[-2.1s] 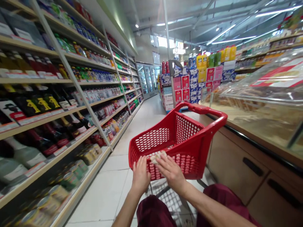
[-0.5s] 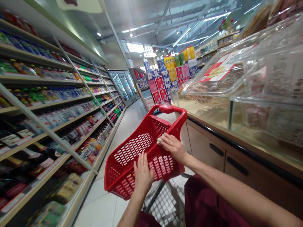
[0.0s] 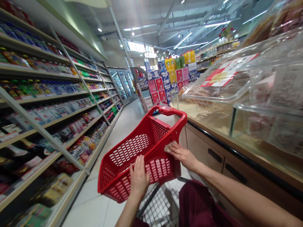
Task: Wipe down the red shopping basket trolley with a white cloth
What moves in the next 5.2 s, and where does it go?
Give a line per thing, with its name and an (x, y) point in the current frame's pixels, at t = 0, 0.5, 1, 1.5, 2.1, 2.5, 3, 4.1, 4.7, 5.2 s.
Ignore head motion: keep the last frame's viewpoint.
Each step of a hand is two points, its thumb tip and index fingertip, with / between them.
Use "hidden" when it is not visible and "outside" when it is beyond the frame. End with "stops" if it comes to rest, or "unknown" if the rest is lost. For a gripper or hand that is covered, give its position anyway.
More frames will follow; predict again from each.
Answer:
red shopping basket trolley: (144, 153) (141, 152) (141, 151) (141, 150) (142, 147) (142, 147) (141, 146) (141, 146) (140, 145) (140, 144)
white cloth: (169, 148) (173, 122) (178, 115) (162, 130) (170, 119) (168, 122) (158, 132) (160, 131) (160, 136) (146, 150)
left hand: (143, 171)/(143, 156) (142, 170)/(143, 154) (142, 170)/(143, 153) (142, 168)/(142, 152) (142, 168)/(142, 152) (143, 167)/(142, 151) (142, 167)/(142, 151) (142, 165)/(142, 150) (159, 141)/(160, 132) (141, 156)/(144, 146)
right hand: (173, 152)/(167, 149) (175, 129)/(169, 126) (178, 123)/(172, 120) (171, 131)/(164, 129) (173, 125)/(168, 122) (171, 127)/(167, 123) (166, 133)/(159, 130) (169, 130)/(162, 128) (161, 133)/(159, 124) (156, 142)/(153, 138)

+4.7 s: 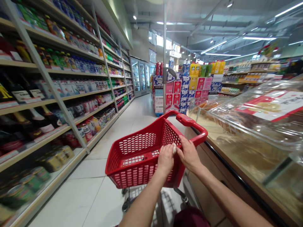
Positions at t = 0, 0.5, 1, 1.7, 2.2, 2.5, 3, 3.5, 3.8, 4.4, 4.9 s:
white cloth: (174, 149) (155, 158) (132, 162) (135, 163) (130, 164) (143, 162) (145, 160) (149, 159) (125, 164) (139, 160) (150, 158)
left hand: (171, 154)/(174, 145) (149, 163)/(154, 153) (127, 169)/(132, 158) (128, 170)/(133, 159) (126, 170)/(131, 159) (135, 169)/(140, 157) (135, 169)/(140, 156) (139, 167)/(145, 156) (123, 169)/(126, 158) (135, 168)/(138, 155) (145, 166)/(149, 154)
right hand: (178, 148)/(178, 137) (169, 155)/(167, 148) (171, 157)/(169, 149) (174, 158)/(170, 149) (174, 158)/(170, 149) (174, 157)/(171, 149) (185, 151)/(182, 143) (185, 153)/(182, 144) (185, 153)/(183, 144) (186, 153)/(183, 143) (188, 153)/(184, 143)

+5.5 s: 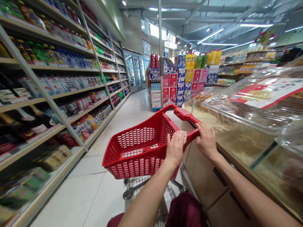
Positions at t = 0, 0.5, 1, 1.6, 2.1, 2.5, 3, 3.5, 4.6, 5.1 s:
white cloth: (184, 137) (169, 139) (150, 150) (144, 154) (130, 159) (125, 160) (140, 155) (147, 154) (160, 146) (152, 149)
left hand: (179, 144)/(184, 134) (166, 147)/(170, 136) (146, 156)/(151, 145) (134, 162)/(141, 151) (120, 168)/(125, 156) (120, 168)/(125, 156) (129, 164)/(135, 151) (137, 162)/(144, 150) (158, 154)/(161, 142) (142, 165)/(141, 152)
right hand: (199, 136)/(195, 125) (200, 135)/(194, 123) (192, 137)/(186, 128) (168, 148)/(162, 144) (166, 152)/(159, 146) (166, 152)/(160, 146) (173, 146)/(168, 140) (176, 146)/(171, 139) (176, 145)/(170, 138) (155, 151)/(153, 147)

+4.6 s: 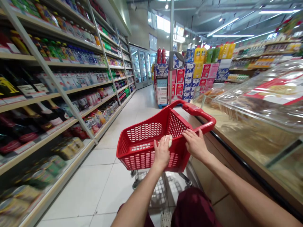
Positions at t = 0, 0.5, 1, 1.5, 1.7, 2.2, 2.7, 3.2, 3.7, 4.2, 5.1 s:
white cloth: (169, 141) (161, 144) (184, 132) (197, 132) (195, 147) (183, 143) (166, 146) (129, 159) (131, 160) (154, 158) (175, 154)
left hand: (167, 148)/(170, 136) (151, 157)/(150, 145) (151, 155)/(151, 145) (151, 156)/(151, 145) (151, 156)/(151, 145) (150, 158)/(151, 146) (146, 161)/(147, 147) (121, 172)/(122, 157) (119, 172)/(123, 156) (136, 165)/(139, 149) (151, 159)/(155, 145)
right hand: (185, 140)/(180, 133) (164, 145)/(162, 141) (189, 137)/(187, 129) (206, 141)/(199, 138) (203, 149)/(196, 146) (190, 150)/(183, 146) (171, 154)/(165, 150) (135, 168)/(131, 165) (137, 170)/(132, 167) (156, 164)/(153, 162) (178, 158)/(173, 155)

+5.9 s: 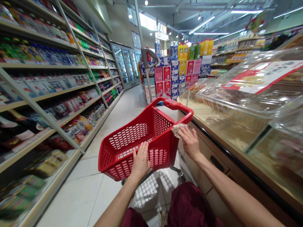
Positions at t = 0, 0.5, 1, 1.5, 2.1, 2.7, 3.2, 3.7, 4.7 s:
red shopping basket trolley: (142, 140) (142, 142) (142, 143) (140, 142) (140, 143) (140, 142) (144, 144) (146, 145) (143, 144)
white cloth: (177, 130) (184, 122) (183, 127) (166, 127) (183, 114) (160, 134) (171, 123) (172, 124) (157, 133)
right hand: (184, 139)/(177, 136) (190, 131)/(183, 127) (192, 127)/(184, 123) (177, 128)/(170, 126) (186, 120)/(180, 116) (169, 134)/(164, 131) (179, 127)/(172, 124) (182, 125)/(173, 123) (161, 139)/(155, 136)

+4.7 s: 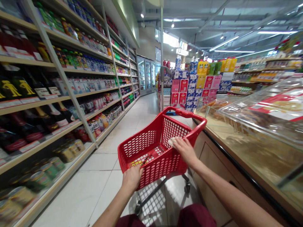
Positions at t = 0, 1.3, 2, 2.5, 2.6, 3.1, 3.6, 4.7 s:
red shopping basket trolley: (159, 150) (166, 144) (162, 141) stops
white cloth: (173, 142) (189, 155) (169, 160) (172, 168) (174, 160) (183, 167) (181, 176) (173, 168)
left hand: (141, 168)/(140, 170) (153, 172)/(156, 160) (151, 169)/(157, 159) (147, 170)/(155, 160) (147, 170)/(155, 161) (151, 174)/(158, 160) (151, 175)/(158, 161) (151, 174)/(158, 163)
right hand: (176, 148)/(170, 145) (195, 168)/(187, 158) (179, 167)/(172, 161) (180, 176)/(172, 170) (183, 174)/(175, 167) (191, 177)/(183, 170) (188, 179)/(180, 173) (181, 180)/(174, 173)

